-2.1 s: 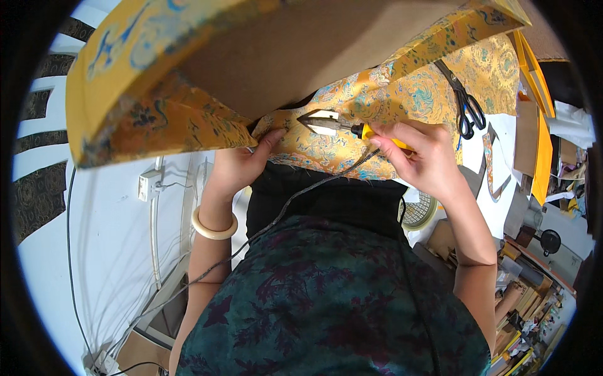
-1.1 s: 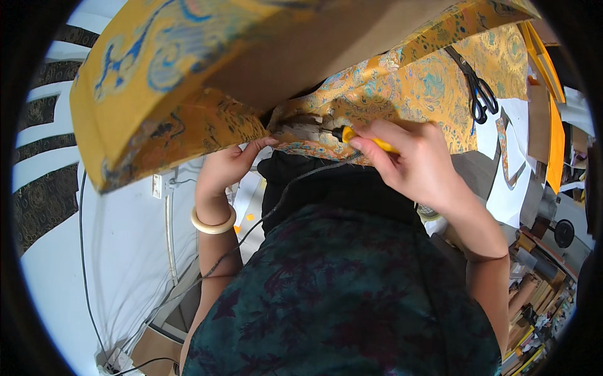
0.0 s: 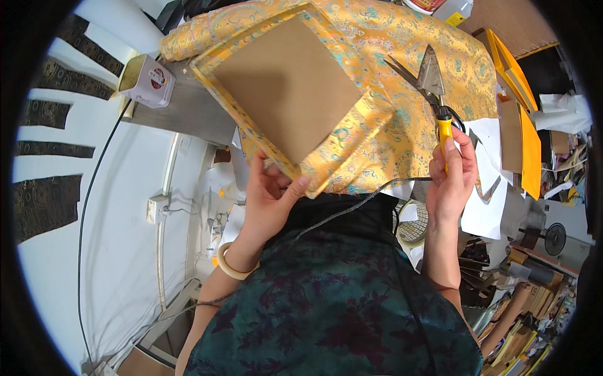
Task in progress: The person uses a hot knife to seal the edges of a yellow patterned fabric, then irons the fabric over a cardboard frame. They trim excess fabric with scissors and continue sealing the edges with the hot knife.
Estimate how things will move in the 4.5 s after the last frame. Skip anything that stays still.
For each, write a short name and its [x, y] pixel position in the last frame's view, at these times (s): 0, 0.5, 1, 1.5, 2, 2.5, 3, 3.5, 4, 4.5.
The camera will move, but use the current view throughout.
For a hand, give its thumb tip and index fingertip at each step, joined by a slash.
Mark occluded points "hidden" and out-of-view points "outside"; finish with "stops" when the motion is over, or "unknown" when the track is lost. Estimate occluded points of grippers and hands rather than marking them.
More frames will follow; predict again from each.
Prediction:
cardboard box frame covered in yellow patterned fabric: [290, 92] [308, 126] [314, 131] [310, 135] [306, 133] [307, 126] [310, 141] [309, 142] [322, 99] [354, 121]
yellow-handled hot knife iron: [443, 111] [422, 141] [412, 142] [400, 148] [376, 166] [372, 158] [369, 162] [371, 161] [416, 72] [145, 46]
left hand: [302, 174]/[278, 144] [298, 170]/[298, 162] [321, 193]/[328, 169] [320, 196]/[341, 161] [316, 194]/[341, 159] [320, 195]/[334, 165] [306, 217]/[316, 208] [288, 197]/[284, 187] [298, 187]/[291, 156] [317, 141]/[318, 133]
right hand: [448, 139]/[447, 126] [423, 161]/[422, 150] [415, 163]/[413, 150] [405, 167]/[401, 151] [365, 190]/[371, 175] [345, 201]/[366, 167] [344, 203]/[365, 169] [345, 202]/[365, 167] [429, 107]/[420, 93] [131, 55]/[137, 53]

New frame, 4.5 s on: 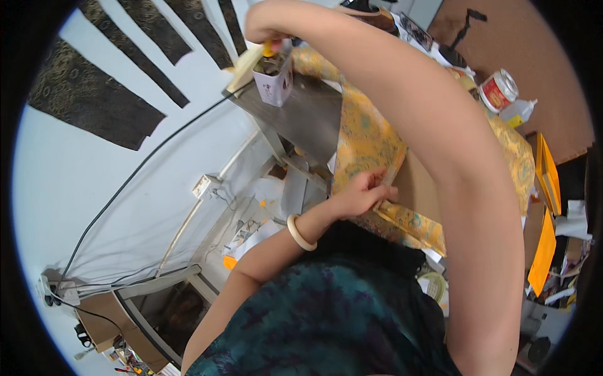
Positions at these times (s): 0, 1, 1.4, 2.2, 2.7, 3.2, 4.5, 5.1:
cardboard box frame covered in yellow patterned fabric: [416, 183] [422, 154] [418, 161] [407, 156] [395, 151] [384, 148] [378, 137] [378, 137]
yellow-handled hot knife iron: [269, 53] [258, 75] stops
left hand: [385, 190]/[387, 185] [368, 185]/[372, 161] [369, 189]/[373, 162] [363, 183]/[367, 158] [353, 181]/[356, 157] [348, 196]/[354, 162] [353, 186]/[348, 152] [347, 192]/[352, 157]
right hand: [256, 54]/[262, 55] [383, 196]/[390, 187] [379, 198]/[386, 194] [370, 192]/[379, 189] [365, 190]/[372, 189] [366, 195]/[370, 190] [371, 204]/[368, 192] [370, 208]/[363, 193]

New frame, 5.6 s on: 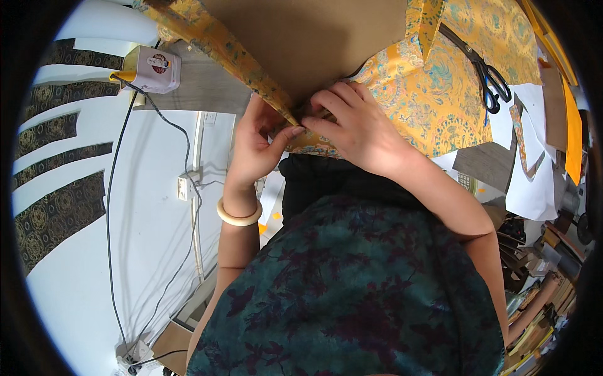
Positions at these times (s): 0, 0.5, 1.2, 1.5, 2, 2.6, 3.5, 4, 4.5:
cardboard box frame covered in yellow patterned fabric: [306, 39] [326, 2] [320, 34] [323, 3] [296, 36] [251, 43] [271, 50] [282, 49] [277, 41]
yellow-handled hot knife iron: [125, 76] [125, 76] [110, 70] hidden [376, 162] [353, 153] [347, 140] stops
left hand: [296, 128]/[281, 86] [307, 118]/[289, 89] [318, 114]/[300, 77] [309, 114]/[295, 77] [295, 123]/[280, 94] [299, 136]/[291, 122] [300, 138]/[290, 119] [300, 132]/[295, 123] [299, 132]/[291, 119]
right hand: [328, 135]/[312, 120] [274, 74]/[250, 55] [116, 51]/[116, 46] unknown

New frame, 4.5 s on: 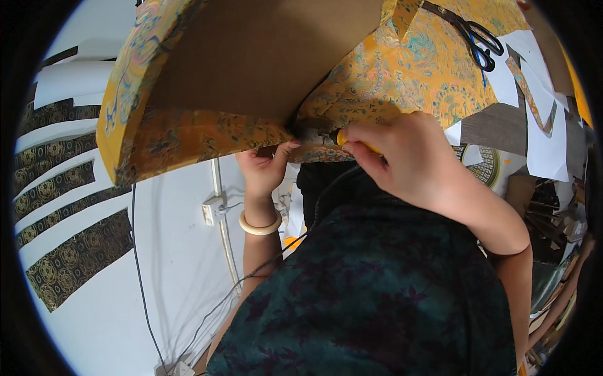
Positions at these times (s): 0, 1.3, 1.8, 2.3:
cardboard box frame covered in yellow patterned fabric: [250, 61] [268, 65] [257, 61] [276, 54]
yellow-handled hot knife iron: [336, 137] [336, 113] [334, 110] [359, 107]
right hand: [359, 146]/[369, 145] [354, 113]/[361, 108] [353, 109]/[360, 104] [375, 106]/[386, 103]

